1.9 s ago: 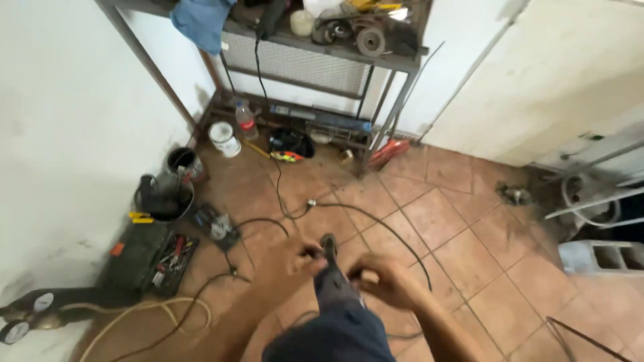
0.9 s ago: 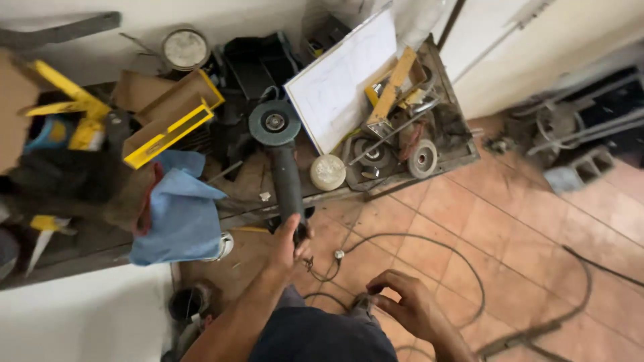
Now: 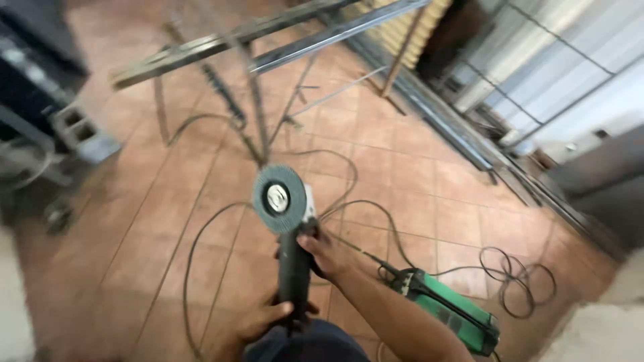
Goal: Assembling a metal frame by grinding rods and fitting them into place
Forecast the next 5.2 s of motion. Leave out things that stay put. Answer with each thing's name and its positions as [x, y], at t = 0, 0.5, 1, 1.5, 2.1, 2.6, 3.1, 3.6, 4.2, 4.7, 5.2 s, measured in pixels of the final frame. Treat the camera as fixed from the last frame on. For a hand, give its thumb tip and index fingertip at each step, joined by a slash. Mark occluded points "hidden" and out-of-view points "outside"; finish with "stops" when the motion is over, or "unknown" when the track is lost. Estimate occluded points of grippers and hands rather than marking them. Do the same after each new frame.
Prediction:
angle grinder with blue flap disc: [292, 241] [388, 132] [433, 75] [428, 33] [433, 58] [424, 69] [421, 66] [413, 50] [407, 43] [408, 42] [418, 43]
left hand: [291, 307]/[303, 294] [381, 120]/[389, 134] [381, 16]/[376, 20] [363, 12]/[367, 6] outside [371, 9]/[370, 4] outside [372, 5]/[368, 3] outside stops
right hand: [300, 238]/[292, 228] [390, 109]/[384, 111] [422, 54]/[432, 51] [418, 3]/[431, 2] [416, 20]/[435, 12] [412, 30]/[425, 27] [407, 29]/[428, 26] [406, 9]/outside [401, 2]/outside outside [410, 1]/outside

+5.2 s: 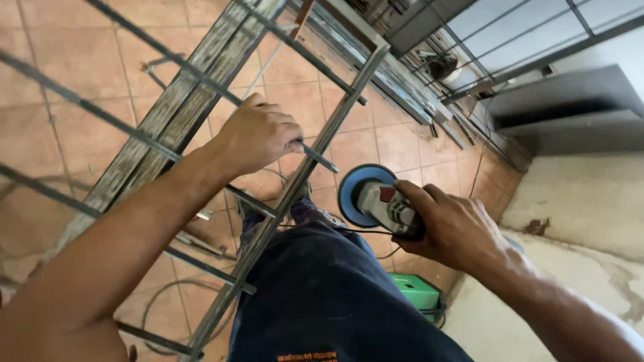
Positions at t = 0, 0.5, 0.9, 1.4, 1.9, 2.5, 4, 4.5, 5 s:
angle grinder with blue flap disc: [401, 213] [396, 198] [391, 209] [389, 207] [391, 206] [384, 202] [383, 196] [404, 209] [389, 210]
right hand: [403, 242]/[397, 182] [399, 226]/[384, 168] [392, 236]/[382, 178] [390, 240]/[382, 178] [398, 237]/[383, 178] [391, 233]/[377, 175] [388, 227]/[374, 167] [410, 242]/[401, 182] [394, 239]/[382, 179]

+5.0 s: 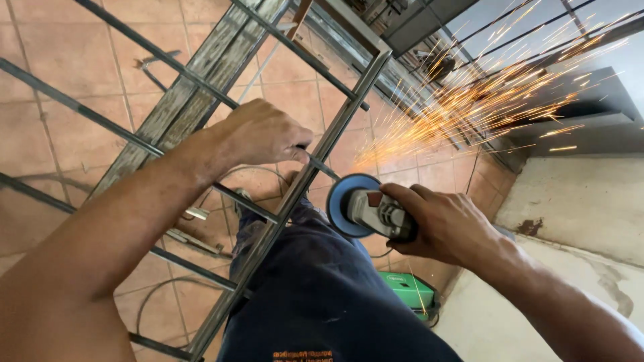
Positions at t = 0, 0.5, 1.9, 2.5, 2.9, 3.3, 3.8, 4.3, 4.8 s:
angle grinder with blue flap disc: [390, 216] [388, 214] [387, 208] [389, 210] [390, 217] [383, 210] [380, 207] [399, 216] [389, 215]
left hand: [304, 163]/[292, 152] [304, 161]/[291, 154] [308, 160]/[296, 151] [306, 165]/[294, 150] [300, 168]/[297, 152] [298, 171]/[297, 153] [291, 169]/[293, 152] [295, 169]/[292, 152] [301, 168]/[292, 153]

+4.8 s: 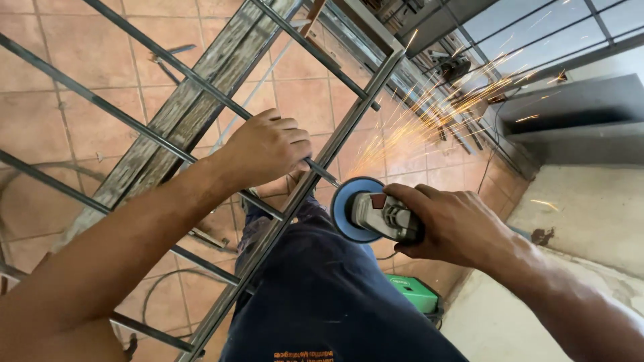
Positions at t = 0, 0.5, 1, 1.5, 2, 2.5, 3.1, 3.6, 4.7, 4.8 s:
angle grinder with blue flap disc: [394, 218] [381, 216] [406, 221] [413, 211] [426, 217] [430, 221] [427, 219] [423, 218] [374, 235] [338, 300]
steel rod with ground tip: [209, 88] [207, 94] [210, 101] [219, 92] [232, 45] [242, 51] [243, 49] [239, 44] hidden hidden
left hand: [308, 167]/[299, 151] [298, 171]/[300, 154] [306, 165]/[301, 155] [311, 158]/[297, 155] [281, 140]/[273, 122] [282, 142]/[278, 124] [291, 146]/[284, 131] [293, 145]/[287, 132] [323, 292]/[307, 276] [305, 311]/[294, 291]
right hand: [403, 250]/[389, 188] [388, 246]/[373, 185] [412, 256]/[398, 191] [418, 250]/[406, 185] [407, 239]/[425, 182] [408, 241]/[430, 189] [408, 241]/[431, 186] [395, 241]/[420, 187] [374, 251]/[340, 191] [352, 295]/[304, 249]

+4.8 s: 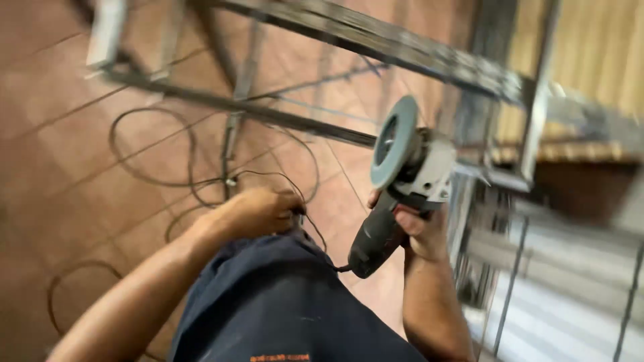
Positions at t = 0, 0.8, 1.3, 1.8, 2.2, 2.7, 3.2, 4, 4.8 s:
angle grinder with blue flap disc: [401, 196] outside outside outside outside hidden hidden hidden hidden
steel cross rod: [307, 126] [307, 126] [307, 126] [307, 126] [307, 126] [307, 126] [307, 126] [307, 126] [346, 116]
left hand: [296, 223]/[308, 204] outside outside outside outside outside [31, 332]/[51, 321] [283, 39]/[277, 25] [314, 114]/[311, 93]
right hand: [396, 216]/[395, 165] outside outside outside outside outside outside [370, 124]/[371, 119] [420, 134]/[423, 122]

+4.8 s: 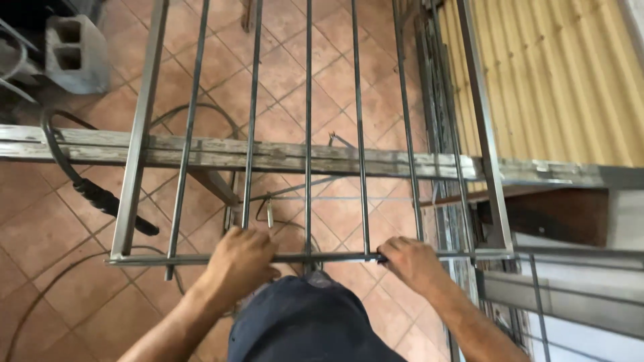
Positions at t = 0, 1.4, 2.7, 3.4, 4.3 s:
steel cross rod: [310, 257] [312, 232] [322, 233] stops
long steel rod: [252, 126] [252, 126] [252, 126] [254, 129] [256, 156]
long steel rod: [188, 136] [188, 136] [188, 136] [188, 136] [197, 157]
left hand: [275, 273]/[270, 254] [291, 234]/[283, 236] [310, 189]/[316, 199] [253, 200]/[277, 170] [201, 179]/[184, 186]
right hand: [384, 264]/[384, 253] [383, 244]/[384, 234] [378, 266]/[382, 244] [374, 267]/[378, 247] [317, 294]/[322, 283]

